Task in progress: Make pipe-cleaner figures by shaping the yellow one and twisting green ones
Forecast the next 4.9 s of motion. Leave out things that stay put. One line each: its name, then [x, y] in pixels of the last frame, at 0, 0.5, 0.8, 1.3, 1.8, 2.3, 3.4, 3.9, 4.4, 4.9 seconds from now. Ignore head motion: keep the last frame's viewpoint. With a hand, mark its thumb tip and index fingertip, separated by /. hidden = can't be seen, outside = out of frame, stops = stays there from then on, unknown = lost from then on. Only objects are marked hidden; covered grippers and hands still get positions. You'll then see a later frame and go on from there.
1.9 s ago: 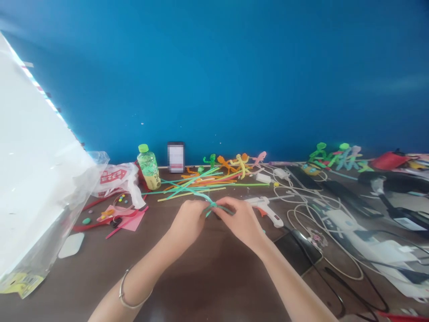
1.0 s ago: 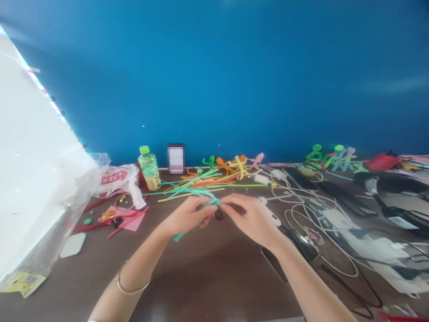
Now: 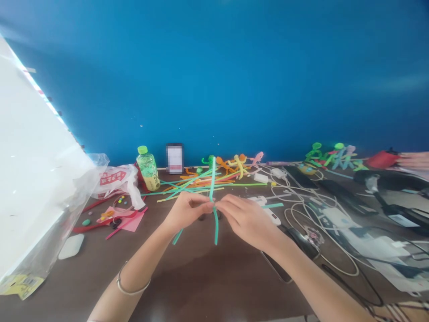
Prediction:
teal pipe-cleaner figure: [212, 204] [216, 206] [216, 205] [220, 209] [224, 209] [216, 199] [216, 203] stops
left hand: [215, 205]/[217, 206] [216, 206]/[219, 206] [215, 208]/[221, 203] [220, 214]/[227, 209] [225, 215]/[229, 209] [219, 204]/[220, 199] [214, 203]/[217, 206] [215, 203]/[214, 206] [214, 206]/[215, 205] [211, 212]/[216, 208]
right hand: [224, 208]/[217, 210] [224, 203]/[221, 205] [221, 201]/[219, 204] [220, 209]/[219, 212] [227, 211]/[224, 212] [222, 210]/[219, 199] [222, 201]/[217, 206] [217, 205]/[214, 207] [219, 209]/[215, 199] [223, 208]/[219, 203]

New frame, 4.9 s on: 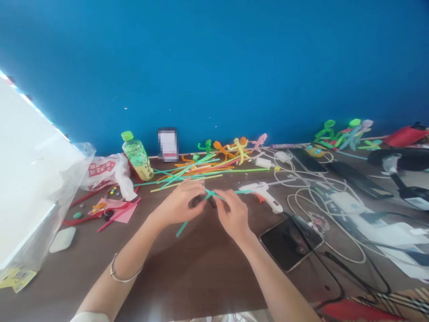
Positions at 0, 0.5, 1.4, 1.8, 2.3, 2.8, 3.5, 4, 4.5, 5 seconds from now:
teal pipe-cleaner figure: [210, 193] [210, 188] [214, 188] [211, 190] [211, 193] [209, 191] [212, 212] [201, 185] stops
left hand: [203, 202]/[210, 198] [203, 191]/[208, 186] [209, 189]/[213, 196] [206, 192]/[208, 193] [214, 196]/[215, 194] [209, 194]/[212, 194] [209, 214]/[212, 218] [201, 187]/[202, 189] [203, 190]/[205, 191] [207, 190]/[206, 180]
right hand: [218, 198]/[213, 192] [218, 194]/[215, 189] [219, 191]/[218, 185] [220, 194]/[216, 186] [218, 202]/[210, 190] [220, 201]/[208, 193] [214, 202]/[213, 210] [207, 197]/[207, 214] [220, 196]/[212, 187] [210, 188]/[209, 187]

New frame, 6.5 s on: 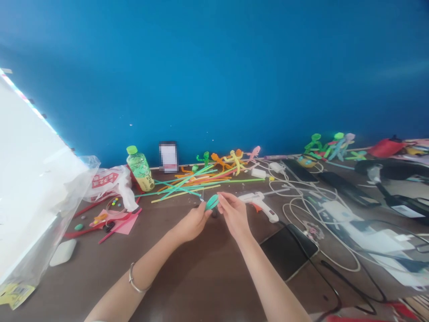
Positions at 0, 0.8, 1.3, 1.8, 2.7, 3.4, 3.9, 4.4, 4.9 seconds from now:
teal pipe-cleaner figure: [212, 202] [210, 202] [198, 196] [195, 196] [189, 195] [190, 193] [192, 195] stops
left hand: [211, 212]/[211, 213] [209, 207]/[208, 216] [199, 200]/[199, 207] unknown
right hand: [220, 197]/[217, 194] [211, 205]/[208, 200] [211, 201]/[208, 199] [200, 205]/[199, 204] [194, 194]/[193, 198] [195, 194]/[193, 197] [196, 193]/[196, 198] [195, 194]/[194, 200] [196, 193]/[196, 193]

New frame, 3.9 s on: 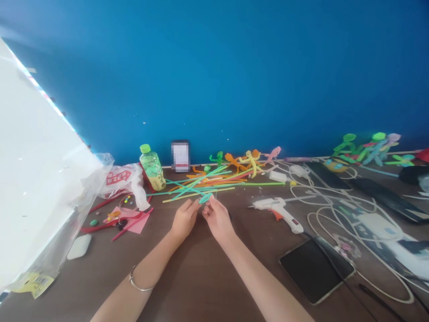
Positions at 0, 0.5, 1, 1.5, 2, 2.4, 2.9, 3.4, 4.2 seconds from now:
teal pipe-cleaner figure: [205, 199] [205, 198] [204, 200] [201, 199] [188, 193] [184, 195] [167, 187] [167, 187] [189, 190]
long teal pipe cleaner: hidden hidden hidden hidden hidden hidden hidden [183, 192] [228, 206]
left hand: [197, 207]/[202, 202] [198, 208]/[202, 201] [198, 207]/[201, 208] [200, 204]/[200, 213] [191, 197]/[191, 201] [185, 194]/[186, 196] [167, 188]/[167, 189] [167, 186]/[168, 189] unknown
right hand: [210, 197]/[210, 202] [210, 198]/[208, 204] [210, 197]/[210, 196] [206, 202]/[203, 197] [211, 198]/[208, 198] [209, 199]/[206, 203] [197, 199]/[194, 199] [190, 188]/[186, 190] [193, 198]/[189, 196]

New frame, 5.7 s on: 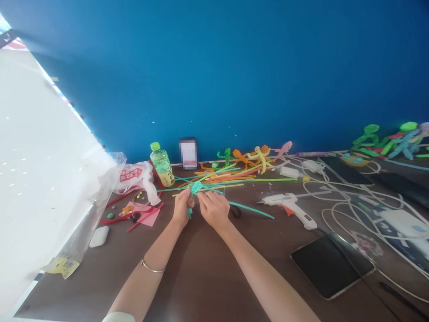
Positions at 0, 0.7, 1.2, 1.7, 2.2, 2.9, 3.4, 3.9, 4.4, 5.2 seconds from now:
long teal pipe cleaner: [238, 205] [237, 202] [234, 202] [233, 201] [230, 199] [229, 199] [232, 197] stops
left hand: [190, 187]/[187, 199] [189, 186]/[189, 200] [190, 188]/[190, 199] [189, 189]/[188, 199] [191, 193]/[186, 203] [194, 194]/[191, 202] [197, 192]/[196, 199] [197, 193]/[197, 196] [197, 192]/[198, 196] [199, 197]/[200, 193]

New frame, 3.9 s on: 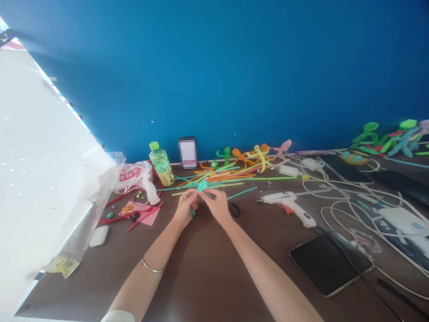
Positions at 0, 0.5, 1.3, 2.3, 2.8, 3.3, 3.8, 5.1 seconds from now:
teal pipe-cleaner figure: [201, 188] [201, 188] [203, 187] [199, 187] [194, 199] [197, 197] [202, 194] [200, 192]
long teal pipe cleaner: [232, 197] [232, 197] [232, 198] [233, 196] [231, 186] [236, 180] [237, 177] [240, 179]

